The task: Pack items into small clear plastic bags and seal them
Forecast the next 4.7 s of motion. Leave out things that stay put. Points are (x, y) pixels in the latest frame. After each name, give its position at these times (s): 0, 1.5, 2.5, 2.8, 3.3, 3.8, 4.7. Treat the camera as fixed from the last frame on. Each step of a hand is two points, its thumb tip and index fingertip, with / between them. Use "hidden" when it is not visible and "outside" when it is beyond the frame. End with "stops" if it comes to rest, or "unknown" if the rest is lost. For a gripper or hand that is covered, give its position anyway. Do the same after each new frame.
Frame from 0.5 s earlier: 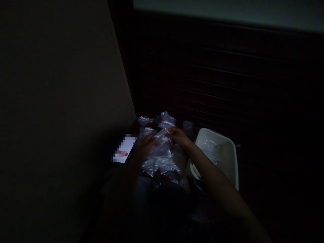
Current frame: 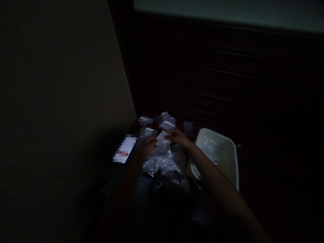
small clear plastic bag: (162, 140) (186, 127) (203, 156) (204, 157) (202, 157) (212, 153) (212, 153)
right hand: (164, 137)/(165, 135) (187, 120)/(186, 121) (201, 146)/(199, 143) (197, 153)/(196, 146) (196, 151)/(197, 147) (188, 137)/(186, 136) (169, 147)/(168, 148)

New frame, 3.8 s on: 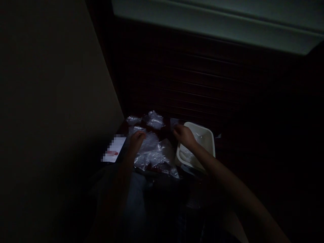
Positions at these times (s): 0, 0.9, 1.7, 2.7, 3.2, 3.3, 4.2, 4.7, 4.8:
small clear plastic bag: (150, 142) (149, 141) (153, 135) (146, 134) (143, 137) (144, 137) (153, 128) (154, 136) (154, 137)
right hand: (174, 131)/(172, 131) (158, 142)/(157, 144) (159, 122)/(160, 130) (153, 125)/(153, 129) (151, 136)/(150, 127) (151, 136)/(151, 129) (161, 123)/(158, 123) (155, 127)/(153, 128) (154, 128)/(152, 128)

